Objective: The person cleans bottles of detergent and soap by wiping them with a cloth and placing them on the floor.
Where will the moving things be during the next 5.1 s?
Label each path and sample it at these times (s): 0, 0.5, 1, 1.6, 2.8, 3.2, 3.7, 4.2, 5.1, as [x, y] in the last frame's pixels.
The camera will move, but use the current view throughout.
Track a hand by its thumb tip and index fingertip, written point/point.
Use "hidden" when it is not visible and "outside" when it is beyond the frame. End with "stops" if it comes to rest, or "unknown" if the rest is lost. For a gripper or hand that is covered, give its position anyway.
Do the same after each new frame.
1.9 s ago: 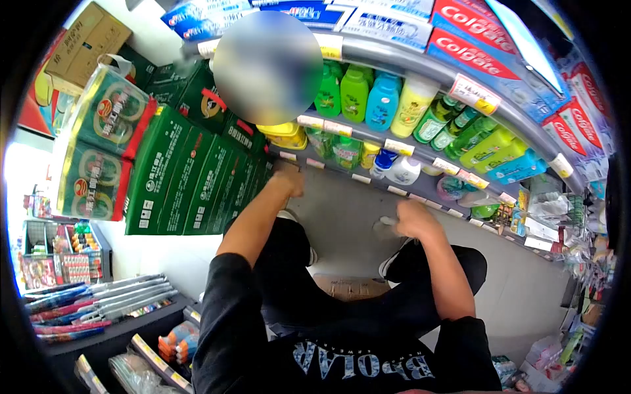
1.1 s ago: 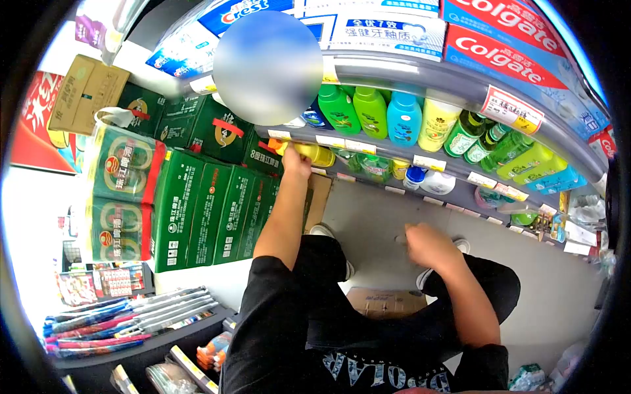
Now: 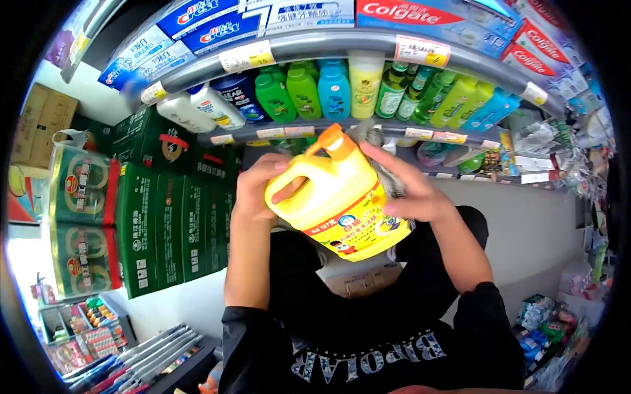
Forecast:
yellow detergent jug with orange pump: [340, 200] [353, 186] [371, 182] [372, 190] [371, 196] [374, 193] [365, 184] [367, 182] [369, 223]
gray cleaning cloth: [380, 163] [406, 187] [437, 188] [443, 186] [428, 167] [423, 176] [420, 159] [421, 163] [388, 193]
left hand: [277, 160]/[298, 183] [295, 151]/[314, 139] [372, 218]/[346, 167] [372, 219]/[353, 175] [373, 225]/[348, 182] [374, 227]/[347, 178] [373, 205]/[351, 171] [378, 206]/[352, 167] [384, 232]/[368, 189]
right hand: [384, 210]/[363, 145] [373, 195]/[377, 143] [408, 211]/[417, 127] [416, 204]/[417, 132] [428, 192]/[414, 155] [418, 182]/[411, 155] [408, 172]/[410, 140] [434, 156]/[427, 136] [386, 219]/[387, 172]

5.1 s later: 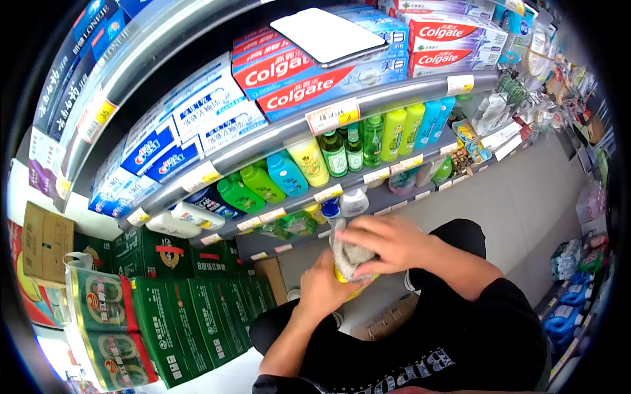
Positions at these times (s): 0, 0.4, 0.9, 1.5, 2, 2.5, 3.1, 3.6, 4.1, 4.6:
yellow detergent jug with orange pump: [353, 276] [348, 282] [342, 261] [343, 261] [354, 263] [345, 272] [354, 279] [355, 283] [348, 276] [323, 273]
gray cleaning cloth: [350, 251] [337, 240] [345, 232] [355, 226] [363, 219] [376, 253] [374, 266] [371, 264] [395, 249] [393, 247]
left hand: [368, 279]/[341, 248] [356, 270]/[339, 252] [353, 266]/[327, 250] [357, 262]/[328, 247] [364, 279]/[337, 247] [356, 287]/[335, 250] [359, 280]/[347, 250] [351, 283]/[341, 263] [338, 283]/[342, 264] [312, 283]/[305, 278]
right hand: [357, 272]/[343, 235] [347, 271]/[333, 256] [341, 268]/[348, 211] [358, 258]/[342, 237] [372, 252]/[356, 229] [374, 270]/[361, 245] [365, 281]/[360, 255] [371, 280]/[364, 255] [388, 249]/[377, 239] [390, 248]/[379, 238]

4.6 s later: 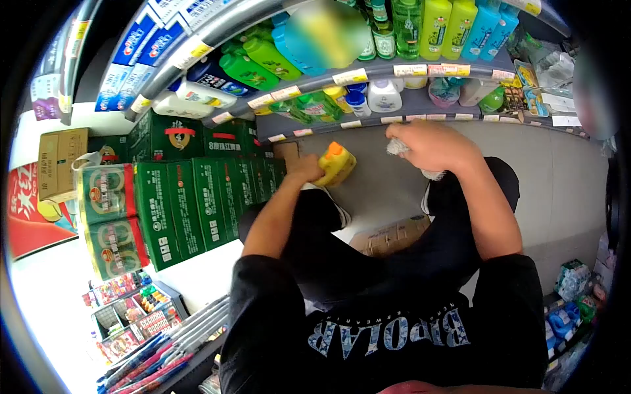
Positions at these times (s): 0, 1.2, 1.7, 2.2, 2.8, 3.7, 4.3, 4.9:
yellow detergent jug with orange pump: [334, 165] [286, 169] [279, 170] stops
yellow detergent jug with orange pump: hidden hidden hidden hidden [254, 117] [240, 165] [324, 158] [308, 118]
gray cleaning cloth: [409, 155] [379, 158] [367, 156] [367, 155] [366, 157] [355, 147] [377, 136] [369, 112]
left hand: [322, 174]/[317, 167] [283, 166]/[284, 160] [247, 108]/[243, 102] [227, 110]/[232, 97] [236, 121]/[240, 115] [216, 172]/[220, 168] [268, 123]/[266, 94] [315, 143]/[286, 103]
right hand: [406, 155]/[396, 139] [390, 167]/[376, 152] [379, 165]/[362, 152] [381, 166]/[365, 150] [379, 164]/[361, 151] [367, 155]/[346, 124] [350, 174]/[348, 114] [328, 145]/[346, 66]

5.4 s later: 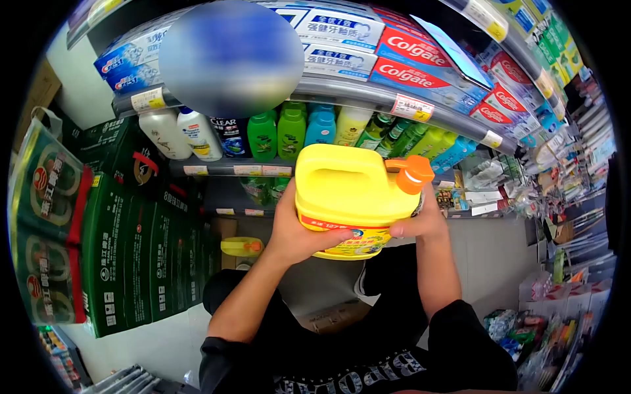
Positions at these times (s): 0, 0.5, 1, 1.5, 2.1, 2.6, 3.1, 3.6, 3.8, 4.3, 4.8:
yellow detergent jug with orange pump: [357, 200] [364, 176] [355, 180] [358, 183] [396, 226] [415, 255] [382, 234] [341, 247] [341, 253] [335, 266] [294, 264]
gray cleaning cloth: [419, 205] [394, 187] [366, 189] [370, 197] [350, 199] [372, 217] [361, 224] [375, 208] [382, 200] [389, 202] [381, 204]
left hand: [351, 233]/[330, 181] [354, 205]/[320, 173] [343, 208]/[318, 180] [339, 211]/[323, 185] [331, 228]/[320, 209] [354, 244]/[326, 205] [342, 242]/[338, 213] [342, 247]/[339, 233] [335, 260]/[336, 248] [292, 282]/[298, 278] [250, 282]/[246, 274]
right hand: [391, 235]/[383, 162] [376, 192]/[394, 163] [340, 215]/[354, 179] [334, 208]/[357, 184] [339, 230]/[335, 201] [358, 206]/[358, 181] [357, 206]/[357, 201] [376, 187]/[378, 175] [385, 177]/[386, 168] [392, 189]/[391, 175] [381, 196]/[380, 180]

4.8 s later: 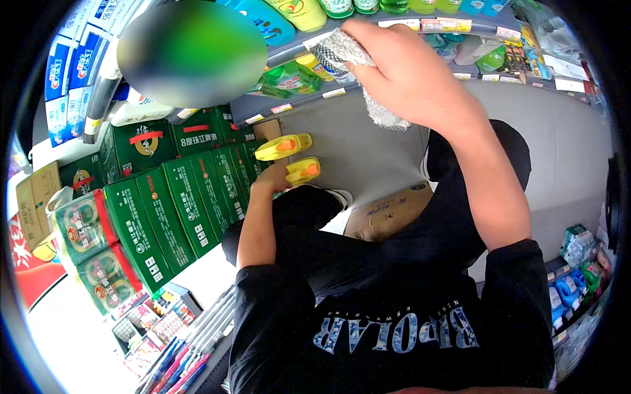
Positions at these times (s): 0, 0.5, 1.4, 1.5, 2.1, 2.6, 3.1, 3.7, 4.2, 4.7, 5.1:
yellow detergent jug with orange pump: [299, 171] [289, 165] [234, 187] stops
clear green pump soap bottle: [275, 85] [275, 85] [262, 89] [267, 88] [258, 103] [281, 115] [273, 116] [262, 104] [272, 109] [297, 107] [327, 140]
gray cleaning cloth: [357, 74] [354, 71] [340, 85] [333, 86] [340, 104] [324, 102] [287, 105] [274, 96] [264, 66] [276, 58] [250, 97]
left hand: [289, 186]/[285, 178] [275, 176]/[272, 169] [272, 90]/[234, 78] [271, 90]/[233, 78] [268, 109]/[236, 104] [269, 145]/[222, 97] [195, 128]/[204, 91] [211, 118]/[235, 79] [261, 135]/[240, 83] [303, 140]/[253, 82] [307, 187]/[299, 94]
right hand: [350, 62]/[343, 37] [358, 69]/[346, 42] [343, 90]/[329, 61] [334, 91]/[325, 64] [338, 103]/[329, 79] [308, 98]/[299, 77] [274, 188]/[270, 79] [273, 138]/[255, 72] [266, 160]/[241, 42] [282, 153]/[252, 62] [341, 201]/[260, 113]

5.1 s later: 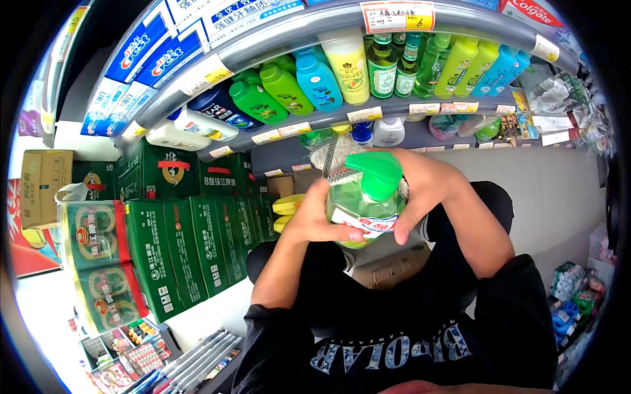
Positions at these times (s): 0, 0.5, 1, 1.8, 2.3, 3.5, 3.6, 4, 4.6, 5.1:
clear green pump soap bottle: [365, 202] [356, 230] [332, 203] [337, 182] [343, 196] [349, 198] [343, 207] [355, 199] [342, 210] [353, 192]
gray cleaning cloth: [337, 161] [334, 176] [357, 149] [357, 161] [355, 144] [341, 167] [328, 185] [361, 178] [362, 194] [376, 201]
left hand: [360, 238]/[356, 162] [313, 232]/[384, 199] [300, 205]/[337, 153] [347, 214]/[326, 155] [359, 213]/[340, 167] [359, 224]/[337, 178] [346, 221]/[321, 182] [364, 205]/[354, 199] [355, 202]/[341, 200] [351, 197]/[345, 188]
right hand: [397, 247]/[344, 175] [402, 238]/[340, 184] [351, 202]/[345, 141] [357, 222]/[334, 175] [369, 191]/[343, 146] [356, 199]/[347, 178] [351, 207]/[349, 187] [364, 205]/[361, 189] [386, 190]/[366, 185] [387, 184]/[375, 183]

